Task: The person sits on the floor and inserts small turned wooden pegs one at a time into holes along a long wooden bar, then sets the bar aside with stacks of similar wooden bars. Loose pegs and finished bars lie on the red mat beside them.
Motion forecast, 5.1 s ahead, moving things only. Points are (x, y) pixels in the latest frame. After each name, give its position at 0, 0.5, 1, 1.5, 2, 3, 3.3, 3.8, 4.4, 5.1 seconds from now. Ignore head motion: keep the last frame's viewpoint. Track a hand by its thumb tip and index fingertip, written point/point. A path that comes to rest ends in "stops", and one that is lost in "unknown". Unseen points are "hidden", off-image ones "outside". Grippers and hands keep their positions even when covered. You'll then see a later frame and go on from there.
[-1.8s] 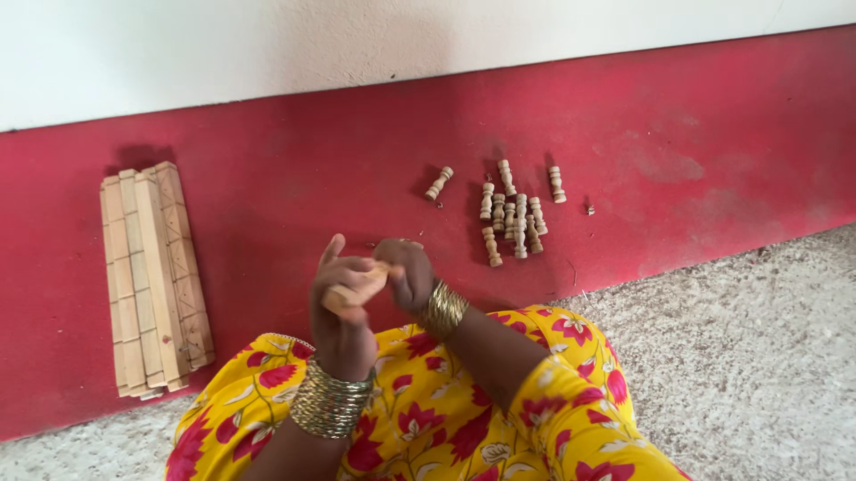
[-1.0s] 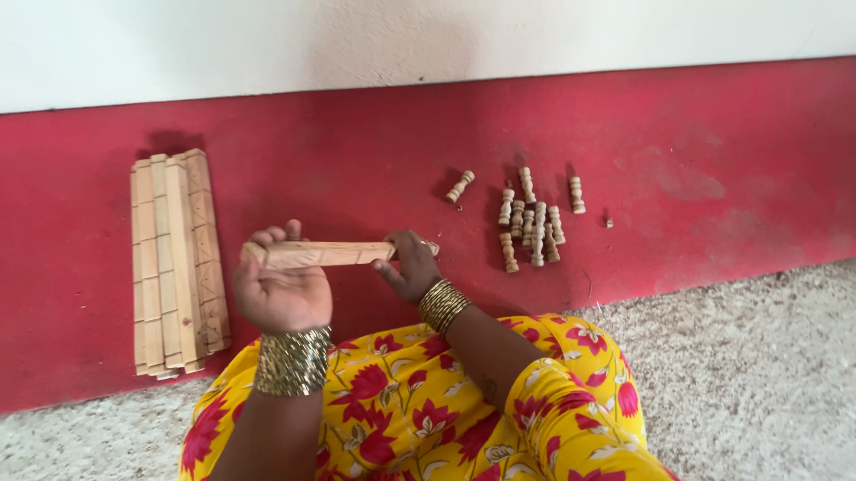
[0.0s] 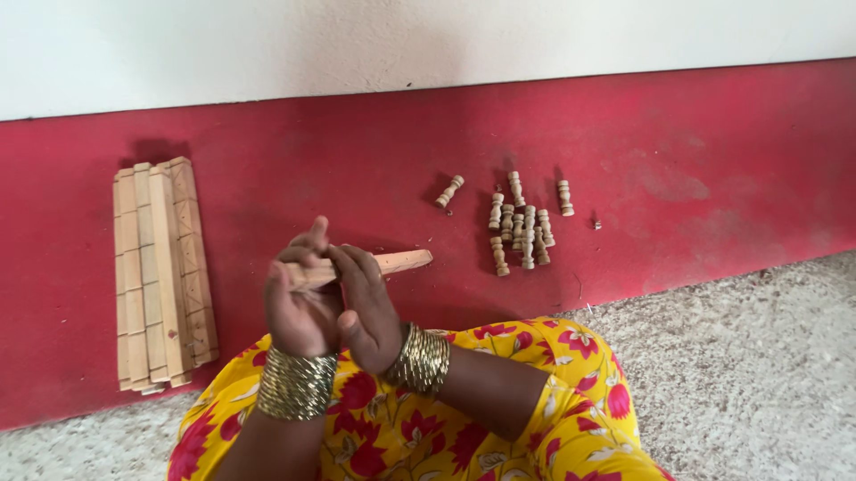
long carved wooden bar: (361, 267) (352, 266) (356, 277) (340, 261) (342, 264) (337, 263) (348, 269) (283, 235) (316, 220) (447, 221)
left hand: (269, 266)/(305, 256) (257, 267)/(278, 245) (261, 282)/(276, 282) (239, 262)/(254, 274) (247, 271)/(250, 277) (223, 261)/(237, 270) (255, 293)/(258, 290) (270, 239)/(307, 222) (315, 225)/(338, 222) (432, 281)/(421, 248)
right hand: (353, 309)/(343, 252) (367, 283)/(368, 251) (340, 315)/(332, 268) (375, 246)/(373, 243) (365, 261)/(363, 247) (390, 235)/(387, 247) (315, 294)/(310, 266) (394, 235)/(395, 227) (413, 229)/(393, 255) (460, 197)/(441, 199)

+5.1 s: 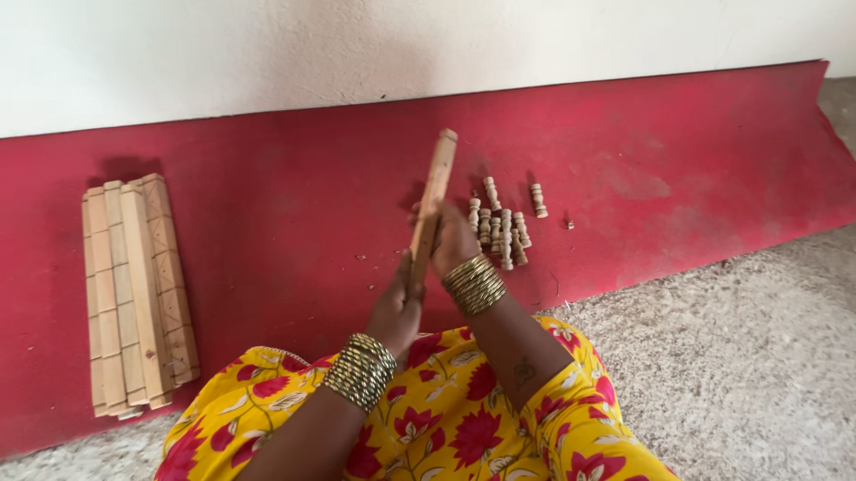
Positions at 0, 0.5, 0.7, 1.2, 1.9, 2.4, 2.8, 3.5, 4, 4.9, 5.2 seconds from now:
long carved wooden bar: (427, 227) (403, 219) (406, 219) (362, 277) (365, 251) (358, 254) (362, 257) (333, 264) (304, 257) (237, 179) (310, 210)
left hand: (415, 287)/(402, 255) (415, 290)/(401, 250) (410, 288)/(404, 249) (338, 278)/(357, 286) (290, 235)/(345, 241) (283, 241)/(317, 245) (272, 255)/(300, 242) (264, 269)/(262, 267) (174, 271)/(184, 263) (281, 224)/(307, 219) (314, 229)/(336, 227)
right hand: (438, 204)/(420, 206) (427, 206)/(407, 216) (434, 202)/(416, 203) (406, 223)/(394, 220) (373, 254)/(364, 239) (401, 227)/(389, 237) (319, 291)/(322, 254) (320, 273)/(314, 255) (390, 245)/(399, 239) (337, 290)/(350, 278) (389, 257)/(385, 275)

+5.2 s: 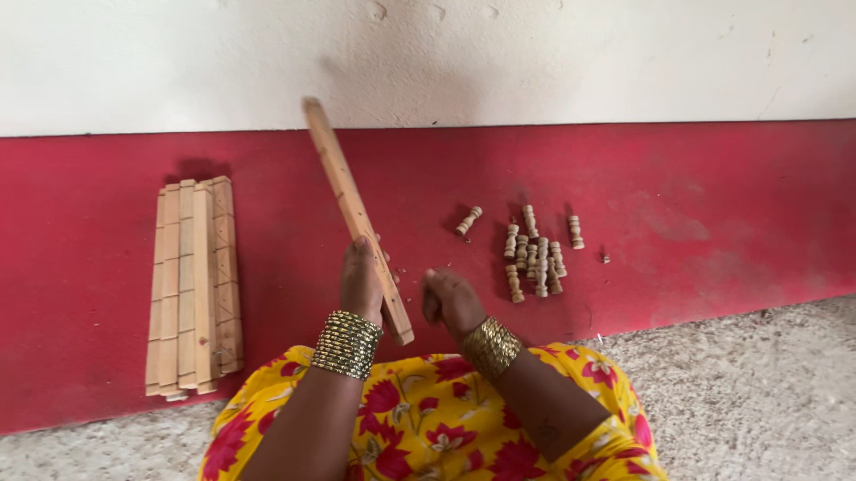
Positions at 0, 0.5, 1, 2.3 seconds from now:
long carved wooden bar: (358, 223) (406, 288) (437, 291) (395, 277)
left hand: (361, 242)/(381, 242) (392, 295)/(411, 303) (402, 289)/(448, 283) (352, 295)/(362, 263)
right hand: (428, 275)/(421, 292) (427, 319)/(392, 307) (450, 272)/(413, 280) (398, 284)/(380, 272)

